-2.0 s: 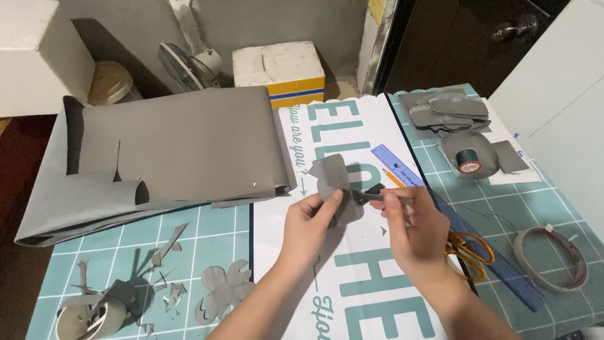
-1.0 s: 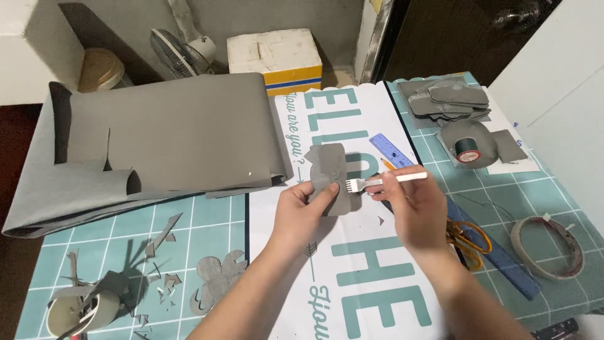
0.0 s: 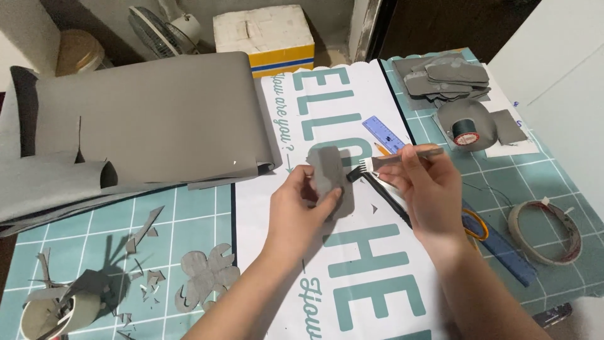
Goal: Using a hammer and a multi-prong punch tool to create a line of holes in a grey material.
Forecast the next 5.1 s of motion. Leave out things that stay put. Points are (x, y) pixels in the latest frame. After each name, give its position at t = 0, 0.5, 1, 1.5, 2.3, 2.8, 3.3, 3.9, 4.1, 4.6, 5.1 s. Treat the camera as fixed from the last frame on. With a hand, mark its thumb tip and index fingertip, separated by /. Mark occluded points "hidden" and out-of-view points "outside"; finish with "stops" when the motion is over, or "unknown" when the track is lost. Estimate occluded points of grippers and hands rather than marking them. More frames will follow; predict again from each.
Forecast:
small grey leather piece: (330, 177) (328, 195) (320, 182) stops
metal multi-prong punch: (400, 159) (385, 169) (381, 174) (372, 177) (368, 176) (368, 176) (358, 180) (351, 185) stops
small black hammer: (381, 192) (381, 192) (381, 192) (381, 192) (381, 192) (381, 192) (381, 192) (381, 192) (394, 197) (428, 188) (425, 184)
left hand: (335, 195)/(322, 181) (319, 206)/(309, 194) (311, 234)/(326, 203) (310, 233)/(325, 203) (311, 231)/(330, 208) (308, 231)/(328, 208) (346, 204)/(337, 180) (355, 202)/(350, 196) (356, 196)/(351, 203) stops
right hand: (410, 149)/(397, 159) (387, 157)/(382, 167) (379, 165)/(379, 169) (369, 169)/(372, 174) (363, 169)/(365, 175) (358, 172)/(364, 178) (347, 178)/(358, 188) (359, 193)/(369, 184) (409, 214)/(415, 209) (451, 228)/(442, 191) (449, 230)/(441, 197)

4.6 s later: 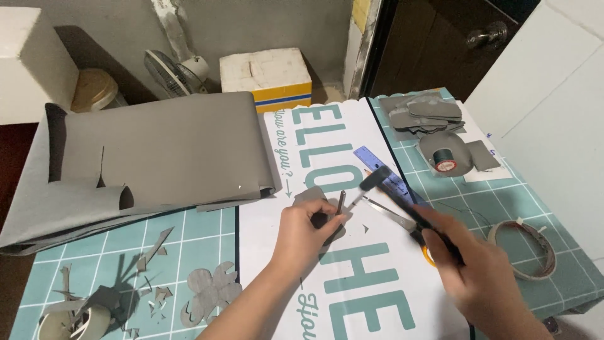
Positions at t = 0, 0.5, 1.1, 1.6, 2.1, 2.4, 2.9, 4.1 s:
small black hammer: (408, 208) (404, 203) (397, 199) (386, 208) (409, 201) (394, 208) (408, 197) (391, 221)
left hand: (345, 217)/(339, 223) (344, 217)/(340, 222) (346, 217)/(341, 221) (344, 218)/(340, 220) (344, 217)/(341, 219) (346, 217)/(342, 220) (346, 219)/(344, 216) (347, 219)/(344, 210)
right hand: (428, 242)/(419, 210) (425, 243)/(416, 214) (429, 244)/(425, 215) (416, 242)/(409, 213) (427, 237)/(422, 208) (424, 238)/(417, 211) (420, 238)/(417, 209) (411, 252)/(401, 216)

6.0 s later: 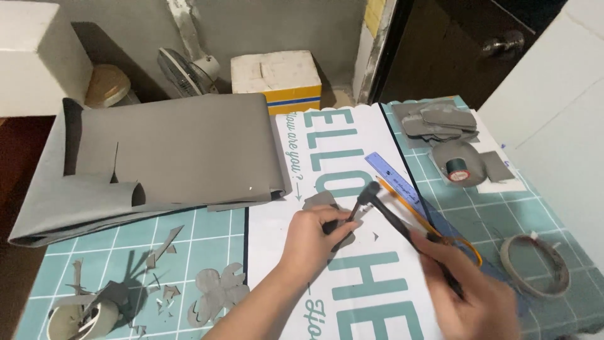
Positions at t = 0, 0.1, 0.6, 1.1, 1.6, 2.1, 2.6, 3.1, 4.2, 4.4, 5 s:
small black hammer: (402, 231) (419, 218) (402, 242) (412, 229) (442, 222) (420, 219) (401, 227) (417, 220) (398, 231) (436, 215) (403, 221)
left hand: (362, 227)/(356, 217) (362, 228)/(357, 219) (360, 230)/(358, 218) (356, 232)/(356, 224) (362, 224)/(353, 232) (362, 225)/(354, 227) (360, 225)/(353, 230) (362, 226)/(355, 224) (360, 224)/(351, 233) (360, 226)/(356, 227) (359, 225)/(357, 228)
right hand: (431, 260)/(422, 240) (442, 263)/(435, 242) (429, 270)/(414, 245) (433, 255)/(423, 234) (452, 270)/(446, 238) (447, 254)/(439, 244) (424, 260)/(413, 229) (441, 266)/(436, 242) (430, 261)/(422, 240) (462, 263)/(461, 239) (427, 259)/(419, 230)

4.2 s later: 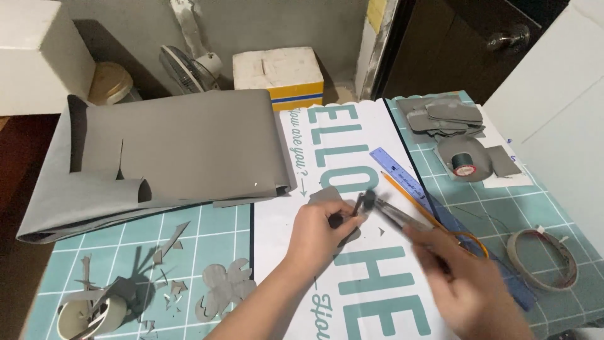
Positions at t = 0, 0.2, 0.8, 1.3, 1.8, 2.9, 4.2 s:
small grey leather piece: (327, 197) (327, 197) (327, 197) (327, 197) (327, 197) (343, 177) (337, 190)
metal multi-prong punch: (357, 207) (357, 205) (358, 207) (360, 205) (360, 206) (395, 205) (394, 198)
small black hammer: (401, 225) (440, 208) (406, 214) (439, 204) (420, 204) (378, 192) (378, 192)
left hand: (363, 218)/(354, 227) (363, 219)/(359, 221) (363, 219)/(360, 221) (365, 220)/(360, 222) (362, 220)/(358, 219) (355, 204)/(340, 193) (347, 201)/(347, 203)
right hand: (433, 254)/(425, 234) (466, 255)/(465, 231) (431, 252)/(422, 223) (470, 247)/(468, 223) (434, 229)/(428, 203) (393, 198)/(391, 200) (402, 188)/(392, 197)

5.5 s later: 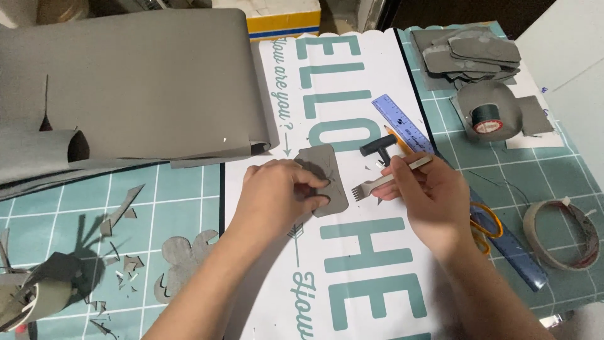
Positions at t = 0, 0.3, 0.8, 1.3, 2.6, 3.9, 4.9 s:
metal multi-prong punch: (391, 178) (384, 179) (380, 181) (381, 181) (372, 183) (354, 186) (354, 189)
small black hammer: (385, 156) (385, 156) (385, 156) (385, 156) (385, 156) (421, 163) (411, 201)
left hand: (316, 205)/(322, 190) (319, 204)/(323, 189) (320, 205)/(323, 189) (320, 206)/(322, 189) (320, 204)/(321, 189) (363, 206)/(351, 203) (363, 205)/(349, 206)
right hand: (396, 159)/(385, 177) (387, 164)/(377, 181) (382, 168)/(374, 181) (383, 169)/(374, 179) (361, 170)/(374, 191) (433, 189)/(436, 186) (483, 275)/(458, 207)

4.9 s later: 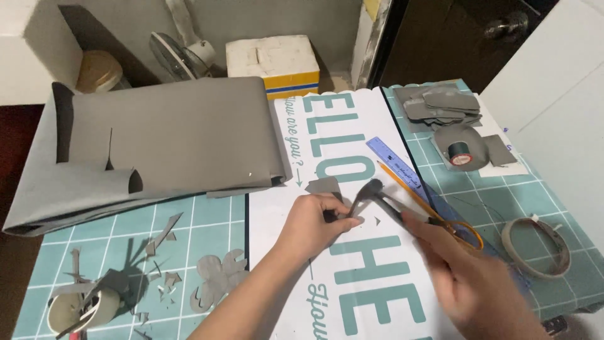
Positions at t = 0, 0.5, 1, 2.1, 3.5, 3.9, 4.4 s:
small black hammer: (398, 216) (399, 215) (398, 219) (406, 213) (482, 232) (398, 217) (402, 215)
right hand: (457, 269)/(431, 216) (423, 259)/(422, 211) (455, 274)/(433, 229) (441, 252)/(429, 219) (451, 264)/(453, 222) (436, 260)/(420, 221) (437, 252)/(422, 224)

